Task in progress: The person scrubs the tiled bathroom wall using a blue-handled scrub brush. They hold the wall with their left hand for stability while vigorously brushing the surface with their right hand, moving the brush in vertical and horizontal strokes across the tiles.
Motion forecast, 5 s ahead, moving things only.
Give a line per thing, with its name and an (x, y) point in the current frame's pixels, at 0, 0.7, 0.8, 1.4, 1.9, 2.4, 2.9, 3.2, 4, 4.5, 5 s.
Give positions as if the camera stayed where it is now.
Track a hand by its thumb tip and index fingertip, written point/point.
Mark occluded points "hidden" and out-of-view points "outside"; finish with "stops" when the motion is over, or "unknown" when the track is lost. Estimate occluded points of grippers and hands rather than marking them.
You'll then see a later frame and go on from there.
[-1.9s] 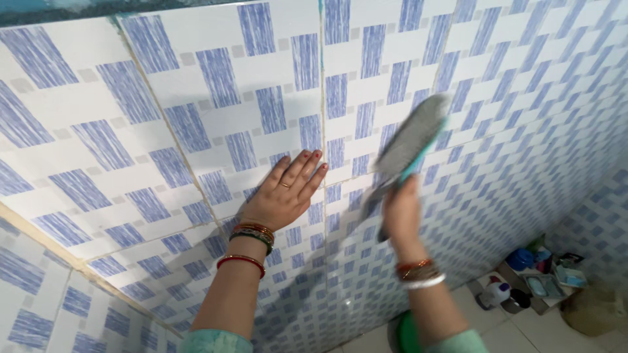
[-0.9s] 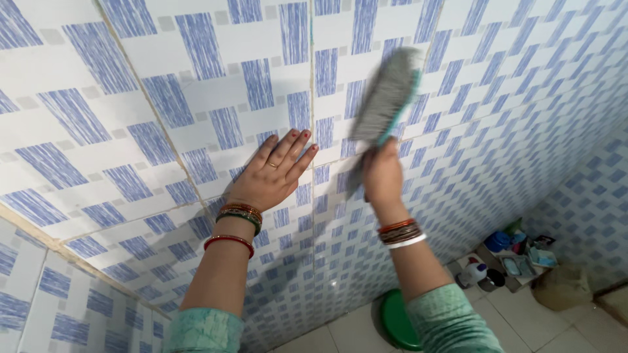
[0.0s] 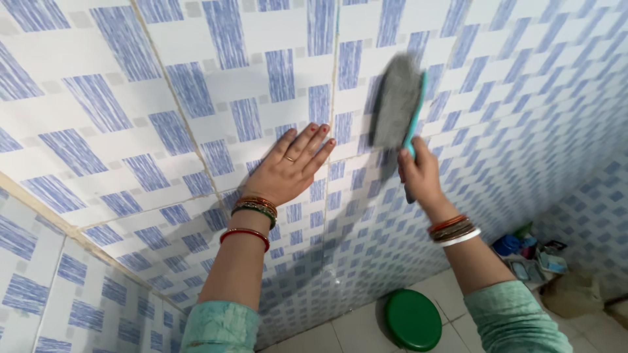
blue-handled scrub brush: (403, 116) (386, 147) (365, 186) (384, 168) (404, 139) (371, 204) (379, 229) (430, 138) (422, 149) (409, 152) (422, 127)
left hand: (311, 162)/(332, 137) (314, 165)/(334, 138) (314, 165)/(335, 137) (308, 174)/(333, 152) (317, 177)/(332, 145) (322, 173)/(330, 143) stops
right hand: (403, 150)/(402, 148) (393, 170)/(397, 163) (380, 198)/(382, 192) (394, 187)/(398, 179) (404, 167)/(409, 161) (396, 205)/(393, 194) (401, 224)/(398, 218) (425, 166)/(432, 164) (425, 170)/(430, 166) (407, 177)/(418, 176) (407, 164)/(395, 156)

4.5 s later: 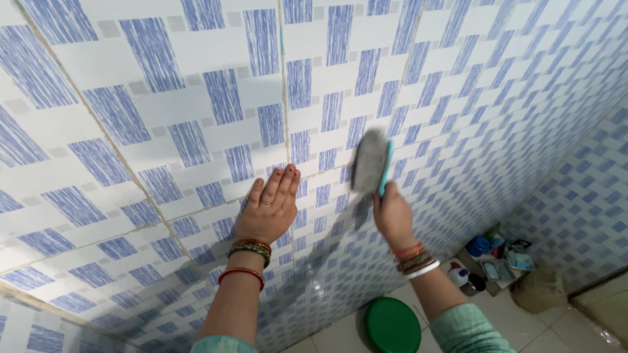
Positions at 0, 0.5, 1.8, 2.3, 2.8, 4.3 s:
blue-handled scrub brush: (376, 169) (383, 147) (340, 185) (374, 211) (337, 234) (376, 224)
left hand: (285, 194)/(296, 168) (285, 196)/(294, 168) (287, 201)/(291, 172) (287, 206)/(294, 177) (310, 220)/(300, 178) (304, 210)/(299, 175)
right hand: (375, 194)/(385, 192) (370, 184)/(359, 177) (332, 212)/(320, 222) (367, 232)/(356, 242) (343, 251)/(349, 246) (370, 240)/(356, 252)

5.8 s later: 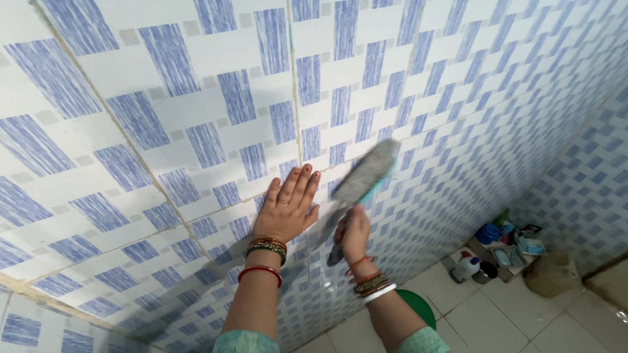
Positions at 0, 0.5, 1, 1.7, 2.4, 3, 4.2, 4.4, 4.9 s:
blue-handled scrub brush: (364, 182) (419, 166) (384, 131) (406, 116) (395, 70) (389, 73) (349, 61) (363, 21) (349, 50)
left hand: (318, 203)/(316, 171) (316, 186)/(322, 164) (368, 131)/(374, 106) (367, 136)/(371, 106) (414, 137)/(397, 112) (391, 142)/(382, 109) (360, 135)/(343, 108) (377, 110)/(361, 78) (365, 122)/(343, 97)
right hand: (361, 206)/(346, 220) (420, 186)/(408, 204) (397, 156)/(398, 161) (413, 137)/(414, 137) (400, 108)/(388, 121) (436, 81)/(434, 81) (450, 51)/(457, 15) (449, 54)/(455, 17) (450, 61)/(459, 22)

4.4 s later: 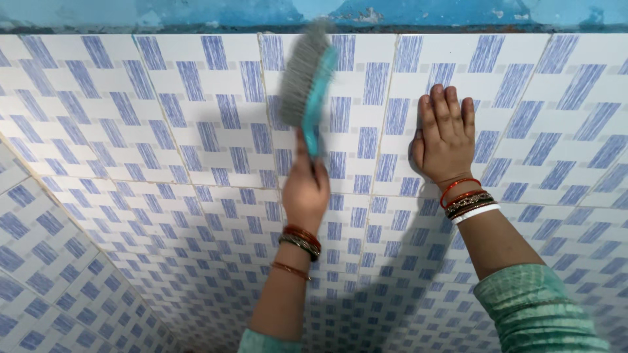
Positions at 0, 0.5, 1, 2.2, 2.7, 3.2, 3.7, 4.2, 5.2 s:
blue-handled scrub brush: (310, 90) (296, 111) (288, 126) (341, 143) (399, 150) (409, 164) (421, 115) (409, 203) (388, 195)
left hand: (320, 164)/(300, 134) (305, 171)/(281, 146) (302, 183)/(280, 158) (338, 206)/(321, 179) (393, 210)/(378, 180) (419, 225)/(400, 197) (420, 250)/(402, 219) (406, 264)/(402, 224) (398, 260)/(391, 221)
right hand: (424, 129)/(426, 95) (427, 136)/(430, 100) (428, 141)/(438, 103) (429, 142)/(439, 105) (431, 192)/(438, 165) (428, 238)/(411, 223) (479, 160)/(468, 166) (456, 229)/(468, 216) (424, 216)/(435, 200)

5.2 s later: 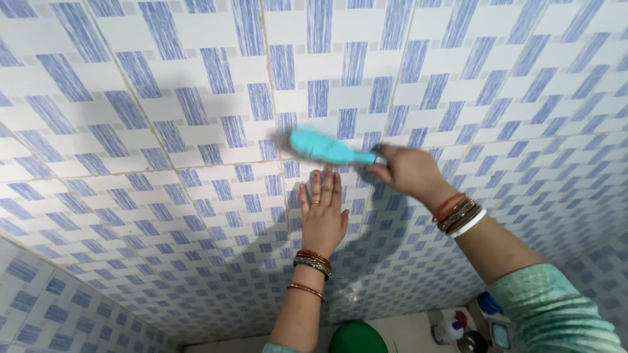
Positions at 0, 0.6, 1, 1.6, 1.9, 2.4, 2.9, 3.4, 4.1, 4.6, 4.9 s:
blue-handled scrub brush: (332, 149) (330, 127) (311, 123) (299, 138) (378, 106) (386, 135) (408, 130) (371, 138) (410, 64) (374, 23) (368, 135)
left hand: (345, 212)/(336, 176) (343, 217)/(334, 176) (342, 216)/(334, 175) (343, 219)/(338, 180) (343, 217)/(339, 179) (319, 186)/(306, 156) (336, 197)/(313, 164) (333, 196)/(312, 163) (333, 206)/(314, 172) stops
right hand: (366, 167)/(376, 151) (371, 144)/(386, 126) (354, 147)/(366, 132) (338, 166)/(351, 153) (396, 152)/(403, 152) (394, 175)/(396, 178) (410, 178)/(401, 188) (380, 184)/(378, 190) (400, 136)/(395, 139) (383, 103)/(386, 104) (379, 183)/(388, 177)

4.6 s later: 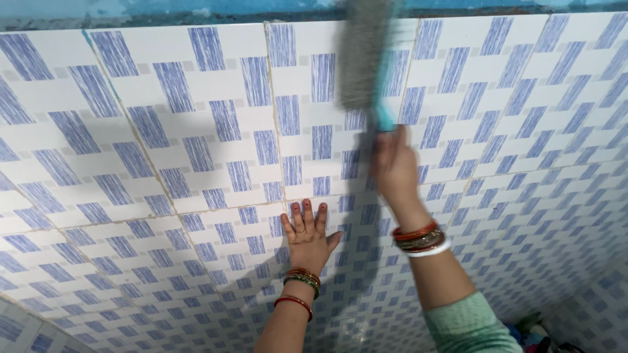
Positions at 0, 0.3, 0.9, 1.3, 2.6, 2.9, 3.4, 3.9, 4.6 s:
blue-handled scrub brush: (371, 69) (368, 163) (351, 192) (379, 174) (364, 136) (335, 233) (329, 190) (369, 151) (340, 179)
left hand: (341, 232)/(321, 201) (343, 230)/(324, 200) (341, 230)/(318, 200) (330, 239)/(308, 216) (332, 259)/(312, 238) (328, 259)/(306, 238) (323, 256)/(296, 234) (329, 256)/(305, 232) (327, 256)/(306, 231)
right hand: (384, 135)/(385, 135) (383, 206)/(390, 200) (373, 225)/(381, 220) (394, 216)/(400, 211) (385, 178)/(386, 173) (366, 246)/(368, 236) (361, 217)/(360, 206) (390, 189)/(392, 178) (370, 205)/(371, 192)

